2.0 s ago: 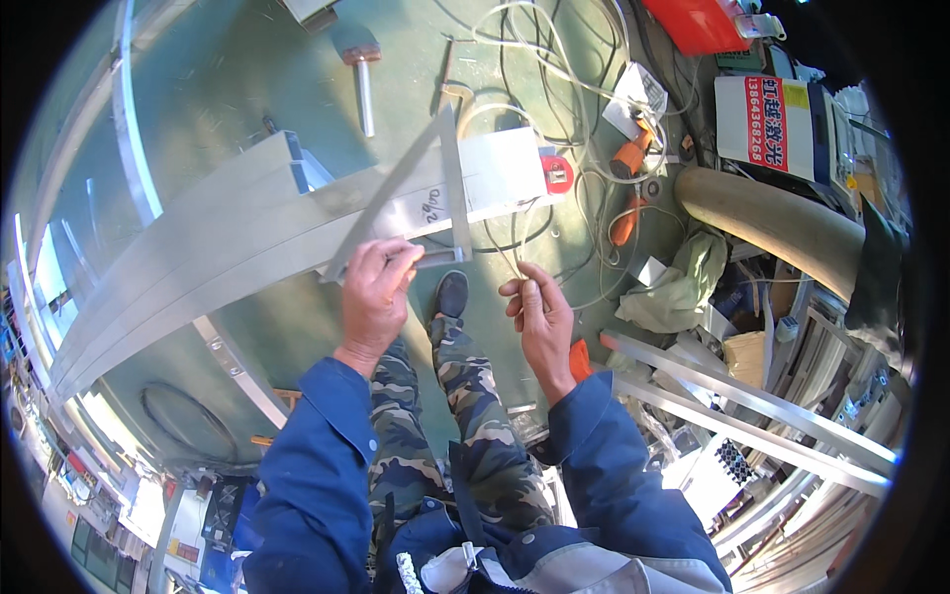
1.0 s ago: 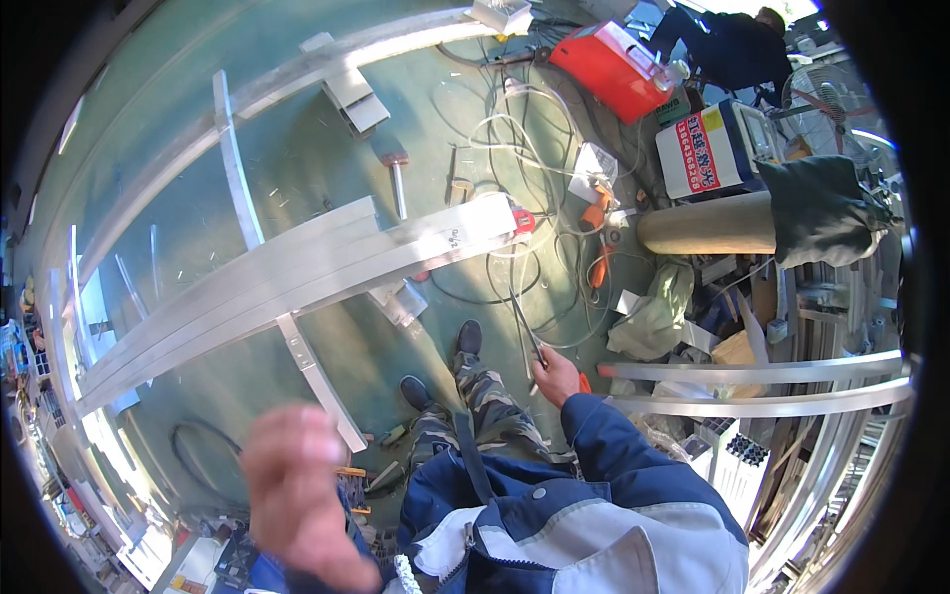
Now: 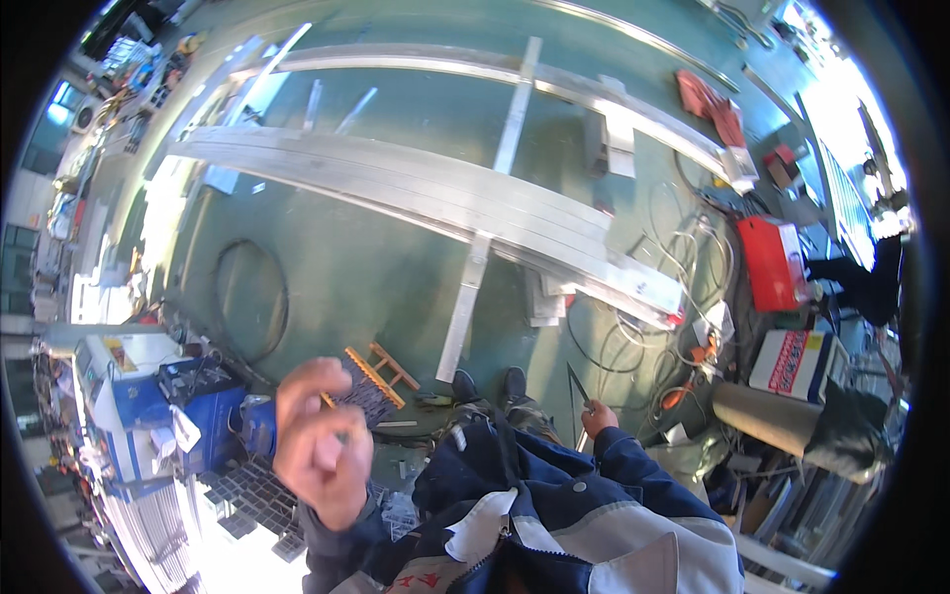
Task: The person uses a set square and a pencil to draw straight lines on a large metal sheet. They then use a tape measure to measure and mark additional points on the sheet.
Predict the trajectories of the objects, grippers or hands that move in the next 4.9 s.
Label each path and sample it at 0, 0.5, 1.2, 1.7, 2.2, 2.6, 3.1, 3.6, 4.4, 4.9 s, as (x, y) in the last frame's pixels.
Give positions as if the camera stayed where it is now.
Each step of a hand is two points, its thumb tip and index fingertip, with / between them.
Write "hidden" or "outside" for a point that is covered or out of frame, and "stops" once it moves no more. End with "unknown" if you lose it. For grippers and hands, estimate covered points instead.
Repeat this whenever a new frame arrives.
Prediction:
metal triangular set square: (577, 386) (555, 369) (433, 309) (368, 216) (250, 188) (197, 168) (189, 151) (240, 145) (220, 145) (220, 145)
cigarette: (328, 399) (259, 359) (119, 417) hidden hidden hidden hidden hidden (202, 144) (202, 143)
pair of shorter aluminium profiles: (430, 171) (430, 171) (430, 171) (430, 171) (430, 171) (430, 171) (430, 171) (430, 171) (243, 153) (241, 153)
left hand: (360, 439)/(354, 425) (259, 371)/(260, 361) (128, 411)/(113, 400) (90, 288)/(84, 265) (65, 236)/(62, 231) (108, 205)/(109, 199) (178, 200)/(184, 203) (189, 172)/(190, 169) (200, 150)/(202, 144) (200, 149)/(202, 143)
right hand: (581, 412)/(583, 405) (558, 389)/(563, 380) (462, 303)/(464, 292) (400, 236)/(405, 226) (286, 197)/(289, 191) (221, 184)/(222, 178) (204, 172)/(200, 165) (244, 181)/(243, 175) (254, 138)/(262, 140) (252, 137)/(259, 139)

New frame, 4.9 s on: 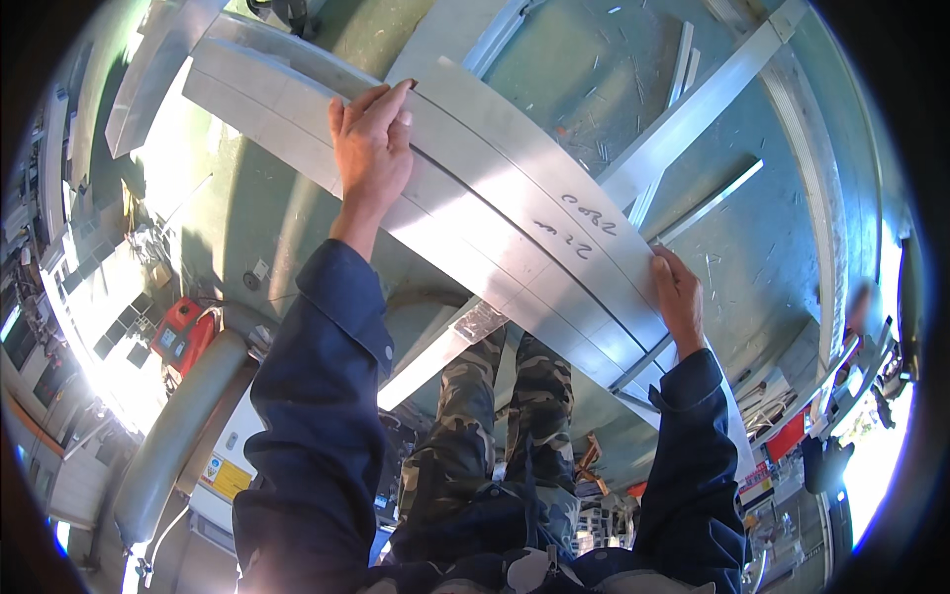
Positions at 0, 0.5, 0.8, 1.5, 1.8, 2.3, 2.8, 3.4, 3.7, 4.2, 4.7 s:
pair of shorter aluminium profiles: (597, 252) (594, 252) (593, 252) (592, 253) (593, 250) (613, 248) (590, 233) stops
left hand: (400, 112)/(411, 84) (398, 113)/(408, 83) (395, 112)/(407, 83) (396, 112)/(407, 84) (400, 115)/(405, 83) (406, 164)/(340, 122) (432, 143)/(365, 122) (426, 143)/(363, 123) stops
right hand: (655, 259)/(653, 250) (653, 259)/(651, 251) (653, 258)/(650, 249) (651, 260)/(649, 249) (653, 260)/(651, 249) (671, 252)/(675, 234) (482, 133)/(510, 96) (481, 158)/(489, 113) (482, 155)/(485, 116) (478, 150)/(483, 113) (474, 148)/(477, 108)

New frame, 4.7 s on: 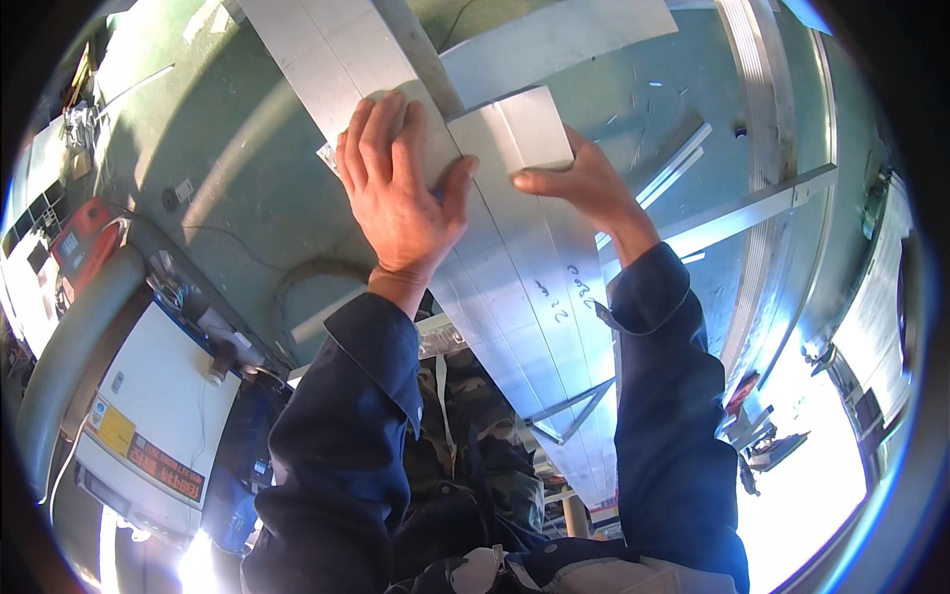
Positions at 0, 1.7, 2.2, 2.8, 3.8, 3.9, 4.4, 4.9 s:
pair of shorter aluminium profiles: (570, 300) (572, 302) (572, 302) (569, 300) (565, 301) (565, 302) (563, 299) (541, 276)
left hand: (466, 155)/(421, 106) (465, 160)/(420, 107) (462, 164)/(419, 107) (484, 130)/(486, 98) (482, 127)/(490, 99) (483, 127)/(490, 100) (480, 125)/(489, 97) (460, 112)/(469, 84)
right hand: (512, 183)/(518, 133) (507, 190)/(525, 141) (506, 182)/(525, 142) (506, 178)/(515, 145) (506, 173)/(512, 145) (506, 172)/(512, 146) (506, 171)/(511, 146) (510, 145)/(549, 118)

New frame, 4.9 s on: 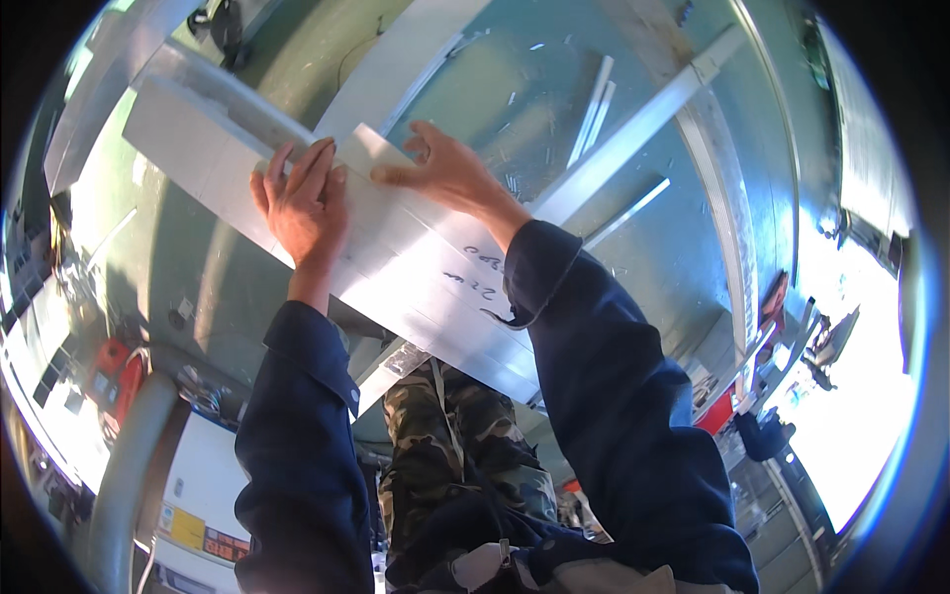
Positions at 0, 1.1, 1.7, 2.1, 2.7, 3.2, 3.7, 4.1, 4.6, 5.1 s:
thin marking pencil: hidden hidden (534, 501) (534, 513) (559, 505) (566, 501) hidden hidden hidden (586, 500)
cigarette: hidden hidden (668, 419) hidden hidden hidden hidden hidden hidden (661, 527)
pair of shorter aluminium profiles: (475, 267) (659, 406) stops
left hand: (333, 170)/(330, 144) (614, 421)/(625, 401) (679, 425)/(680, 402) (633, 377)/(642, 350) (622, 378)/(630, 348) (658, 450)/(663, 432) (660, 581)/(662, 579) (664, 587)/(668, 587) (663, 579)/(670, 577) (662, 528)/(664, 526)
right hand: (374, 176)/(415, 132) (527, 486)/(517, 480) (542, 502)/(535, 493) (539, 514)/(533, 505) (565, 504)/(558, 497) (567, 504)/(565, 497) (533, 507)/(531, 502) (553, 509)/(548, 504) (578, 504)/(573, 501) (594, 496)/(587, 493)

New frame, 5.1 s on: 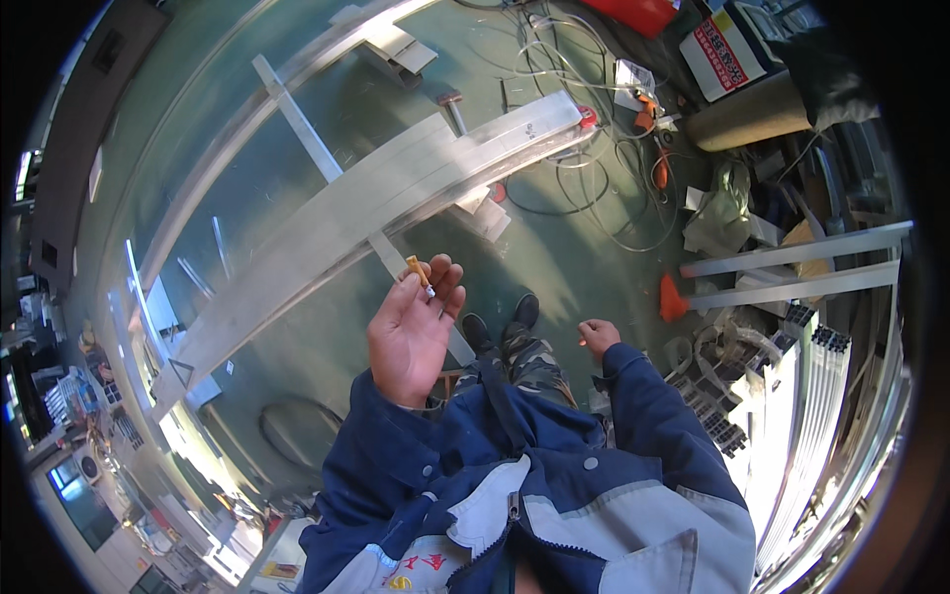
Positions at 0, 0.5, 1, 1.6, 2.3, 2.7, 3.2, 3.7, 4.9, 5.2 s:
red tape measure: (586, 117) (586, 117) (586, 117) (597, 131) (487, 216) (457, 192) (458, 182) (456, 180) (421, 162) (411, 164)
thin marking pencil: (583, 342) (603, 317) hidden hidden hidden (478, 210) hidden hidden hidden hidden
cigarette: (422, 276) (488, 308) hidden hidden hidden hidden hidden hidden hidden hidden
left hand: (403, 281)/(419, 264) (489, 314)/(487, 309) (500, 328)/(479, 316) (543, 300)/(532, 289) (497, 238)/(486, 246) (481, 232)/(469, 215) (484, 218)/(472, 207) (477, 203)/(458, 201) (438, 192)/(431, 196) (420, 187)/(413, 192)
right hand: (577, 324)/(574, 330) (598, 307)/(597, 310) (593, 181)/(594, 155) (594, 152)/(601, 137) (504, 266)/(510, 234) (475, 217)/(482, 222) (491, 190)/(488, 194) (486, 199)/(483, 205) (478, 164)/(481, 167) (503, 143)/(505, 148)

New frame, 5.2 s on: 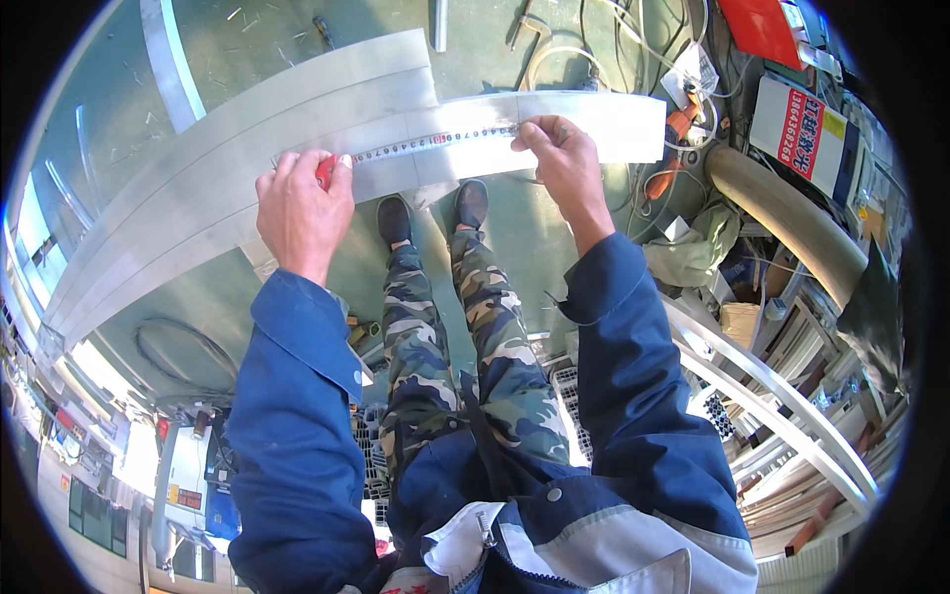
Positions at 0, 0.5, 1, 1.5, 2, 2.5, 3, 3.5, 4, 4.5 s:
red tape measure: (328, 171) (340, 160) (344, 156) (313, 151) (274, 147) (280, 147) (284, 150) (364, 221) (427, 404) (356, 458)
thin marking pencil: hidden (532, 120) (541, 127) (505, 107) (470, 87) (473, 90) (478, 91) hidden hidden hidden
left hand: (340, 159)/(326, 161) (351, 149)/(337, 147) (361, 142)/(347, 140) (321, 139)/(321, 134) (286, 137)/(286, 132) (295, 140)/(291, 135) (301, 140)/(298, 134) (364, 219)/(363, 220) (412, 381)/(420, 373) (334, 449)/(337, 441)
right hand: (520, 126)/(516, 128) (510, 121)/(518, 116) (513, 124)/(517, 111) (476, 106)/(476, 94) (443, 93)/(444, 83) (441, 95)/(447, 85) (446, 96)/(454, 85) (550, 124)/(552, 99) (462, 299)/(462, 288) (335, 362)/(344, 348)

